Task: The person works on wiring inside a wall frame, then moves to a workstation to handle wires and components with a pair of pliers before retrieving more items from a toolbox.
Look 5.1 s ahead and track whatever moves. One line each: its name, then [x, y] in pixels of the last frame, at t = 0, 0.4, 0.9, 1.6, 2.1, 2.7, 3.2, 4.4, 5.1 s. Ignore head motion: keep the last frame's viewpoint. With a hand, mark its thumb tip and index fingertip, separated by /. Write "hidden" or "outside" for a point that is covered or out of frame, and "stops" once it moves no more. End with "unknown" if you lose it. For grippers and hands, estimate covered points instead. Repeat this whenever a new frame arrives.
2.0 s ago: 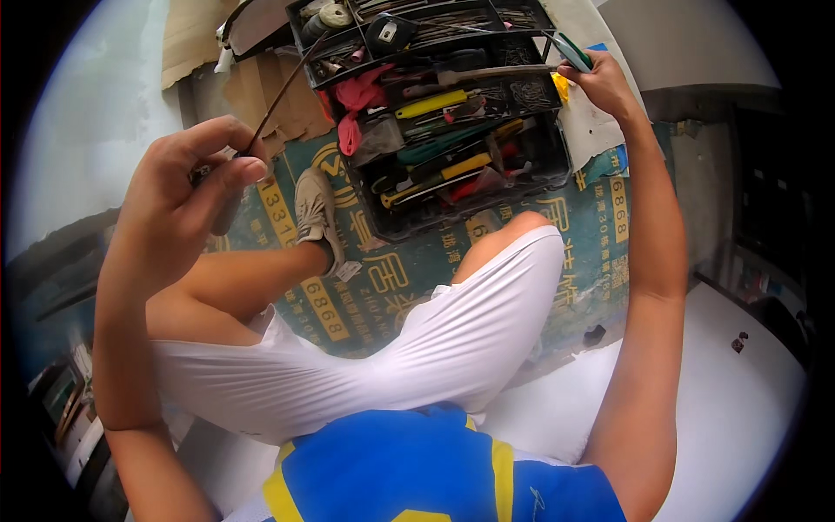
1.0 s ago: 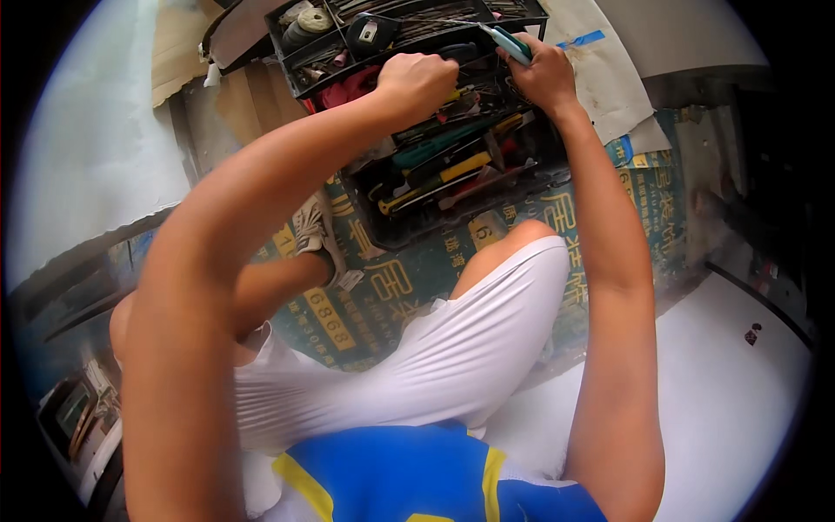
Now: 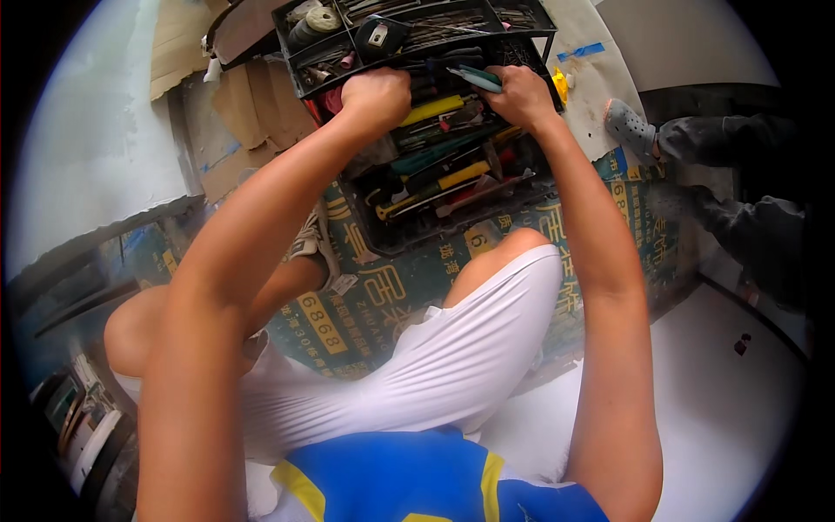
light blue utility knife: [478, 81] [476, 113] [484, 77] [454, 69] [574, 136] [458, 76] [467, 82] [452, 69] [445, 86]
green pen: [481, 74] [476, 103] [484, 69] [456, 60] [581, 137] [457, 66] [464, 72] [455, 60] [453, 73]
long metal chisel: hidden hidden hidden hidden [447, 71] [437, 56] [445, 56] hidden hidden
left hand: [396, 94]/[396, 90] [411, 102]/[406, 86] [399, 103]/[395, 78] [388, 82]/[385, 78] [382, 99]/[371, 93] [383, 96]/[376, 69] [352, 118]/[352, 100] [402, 82]/[392, 85] [405, 89]/[400, 96]
right hand: [479, 85]/[482, 76] [479, 119]/[475, 102] [502, 77]/[488, 63] [461, 77]/[464, 64] [560, 127]/[565, 125] [475, 79]/[461, 55] [486, 82]/[469, 62] [460, 83]/[469, 76] [441, 100]/[444, 97]

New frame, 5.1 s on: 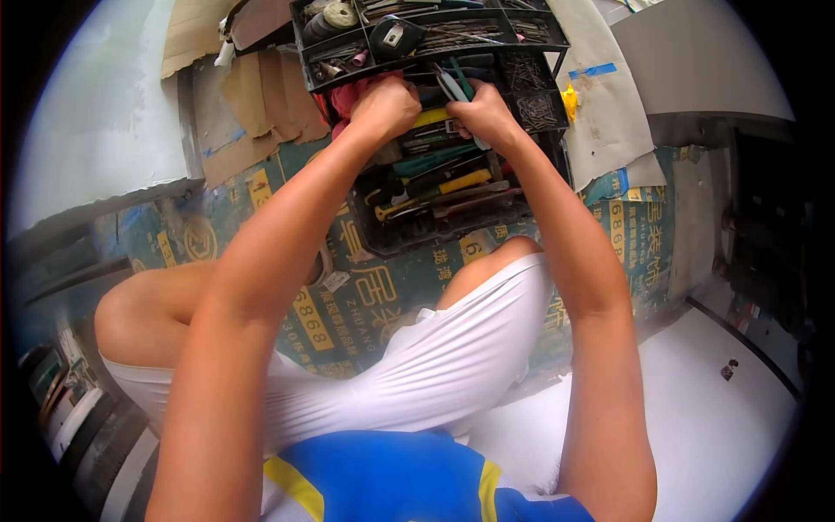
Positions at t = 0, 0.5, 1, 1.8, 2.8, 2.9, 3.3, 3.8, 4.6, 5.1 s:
light blue utility knife: [454, 91] [476, 105] [480, 106] [528, 136] [507, 165] [500, 181] [505, 188] stops
green pen: [463, 80] [471, 80] [476, 76] [535, 109] [526, 165] [512, 159] [479, 41] [467, 26] stops
white and dark blue marker: hidden hidden hidden hidden hidden hidden [520, 28] outside stops
handful of metal screws: hidden hidden hidden hidden [405, 136] [405, 134] [432, 164] [419, 158] [515, 103] [528, 97]
left hand: [414, 91]/[409, 98] [416, 105]/[417, 105] [413, 106]/[408, 107] [440, 126]/[434, 115] [418, 104]/[424, 123] [419, 106]/[421, 125] [447, 146]/[444, 164] [429, 127]/[442, 144] [511, 76]/[529, 86] [542, 87]/[538, 69]
right hand: [449, 105]/[452, 102] [460, 102]/[466, 107] [461, 93]/[464, 99] [517, 119]/[514, 126] [522, 175]/[519, 167] [519, 169]/[518, 160] [495, 50]/[503, 37] [469, 6]/outside [565, 180]/[557, 178] [555, 210]/[550, 207]

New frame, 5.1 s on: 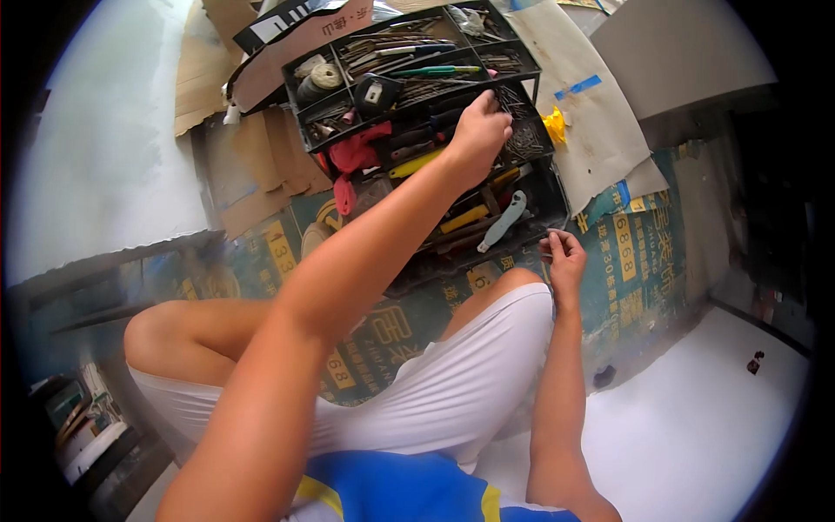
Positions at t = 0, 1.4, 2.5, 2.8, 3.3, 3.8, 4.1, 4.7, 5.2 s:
light blue utility knife: [504, 221] [504, 221] [504, 221] [504, 221] [503, 192] [426, 203] [426, 203] hidden hidden
white and dark blue marker: [415, 50] [415, 50] [392, 46] hidden hidden hidden [399, 52] [399, 52] hidden
left hand: [516, 116]/[511, 97] [422, 247]/[441, 231] [407, 74]/[398, 67] [434, 215]/[444, 207] [399, 288]/[409, 275] [292, 308]/[317, 280] [335, 376]/[360, 348] [334, 307]/[349, 284] [161, 423]/[166, 429]
right hand: [554, 233]/[549, 231] [557, 214]/[553, 210] [544, 214]/[540, 211] [533, 222]/[538, 204] [523, 192]/[523, 184] [533, 195]/[533, 183] [475, 213]/[469, 190] [531, 314]/[536, 303] [536, 509]/[540, 495]

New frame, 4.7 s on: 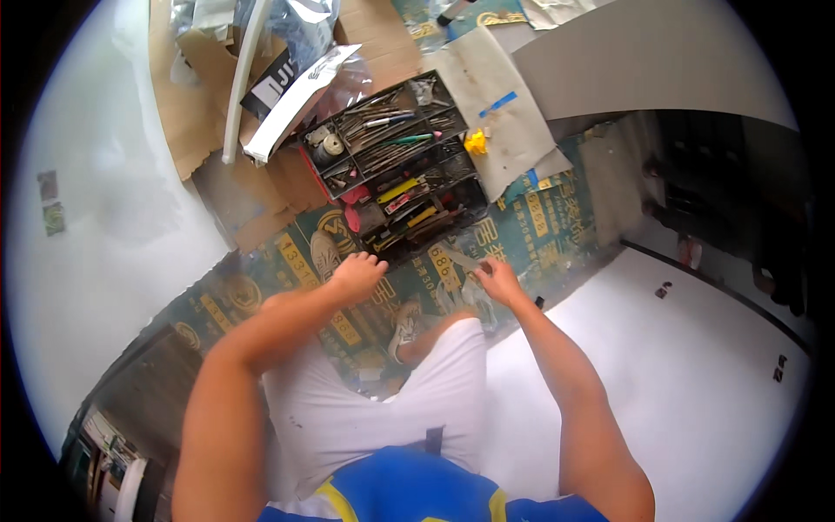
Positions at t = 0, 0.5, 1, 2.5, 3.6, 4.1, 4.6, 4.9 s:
left hand: [373, 283]/[378, 269] [253, 400]/[256, 404] [329, 482]/[331, 479] [324, 486]/[326, 486] [199, 479]/[200, 479] [156, 470]/[159, 467] [137, 468]/[139, 468] [147, 468]/[151, 468]
right hand: [477, 272]/[480, 265] [501, 381]/[502, 374] [533, 347]/[531, 342] [138, 386]/[140, 383] [105, 416]/[105, 413] [100, 426]/[100, 424] [97, 430]/[98, 428] [93, 447]/[94, 445]

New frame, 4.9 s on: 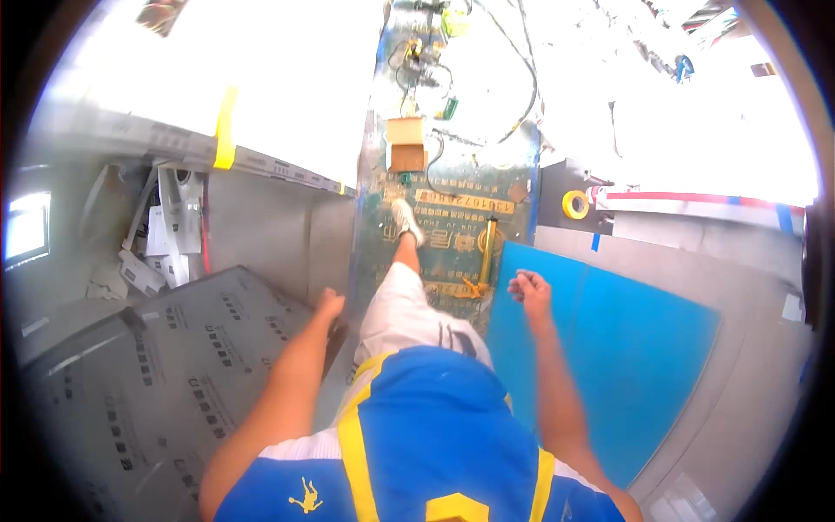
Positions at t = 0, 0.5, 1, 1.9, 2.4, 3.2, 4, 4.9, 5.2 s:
green tape measure: [404, 179] [404, 179] [405, 185] [491, 131] [505, 297] [351, 402] [318, 383] [364, 508] [361, 509]
left hand: [345, 295]/[337, 291] [410, 206]/[397, 203] [412, 185]/[393, 186] [477, 128]/[491, 150] [401, 127]/[394, 131] [484, 222]/[481, 218] [502, 376]/[503, 373] [493, 441]/[495, 439] [466, 486]/[467, 484]
right hand: [521, 276]/[517, 274] [458, 197]/[452, 201] [464, 202]/[462, 208] [484, 140]/[486, 131] [520, 297]/[513, 293] [352, 414]/[359, 406] [327, 393]/[324, 387] [364, 511]/[364, 507] [360, 514]/[363, 510]

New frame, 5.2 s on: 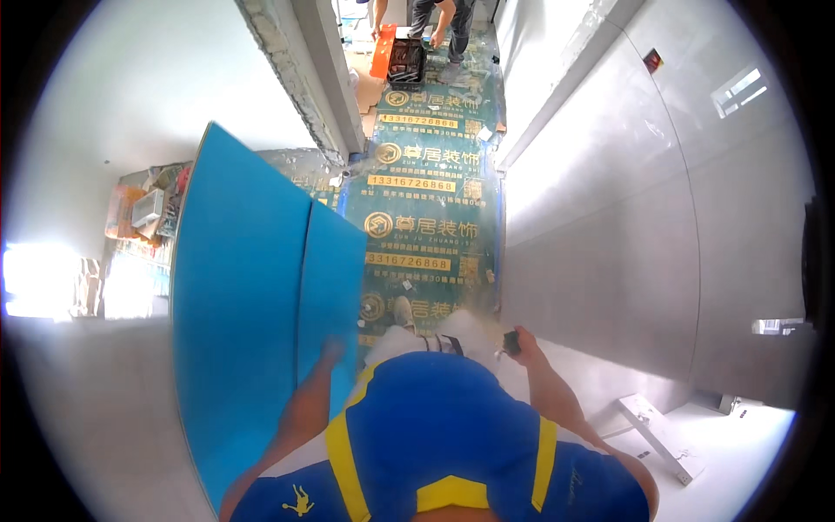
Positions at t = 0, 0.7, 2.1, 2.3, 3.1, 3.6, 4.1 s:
green tape measure: [511, 343] [505, 181] [461, 81] [451, 82] hidden hidden hidden
left hand: [337, 352]/[336, 349] [349, 274]/[349, 280] [393, 110]/[393, 116] [394, 100]/[394, 105] [409, 98]/[402, 93] [418, 144]/[407, 155] [472, 191]/[470, 204]
right hand: [516, 321]/[509, 328] [503, 163]/[500, 173] [462, 74]/[459, 82] [454, 76]/[451, 82] [431, 101]/[434, 111] [481, 101]/[487, 106] [444, 87]/[447, 85]

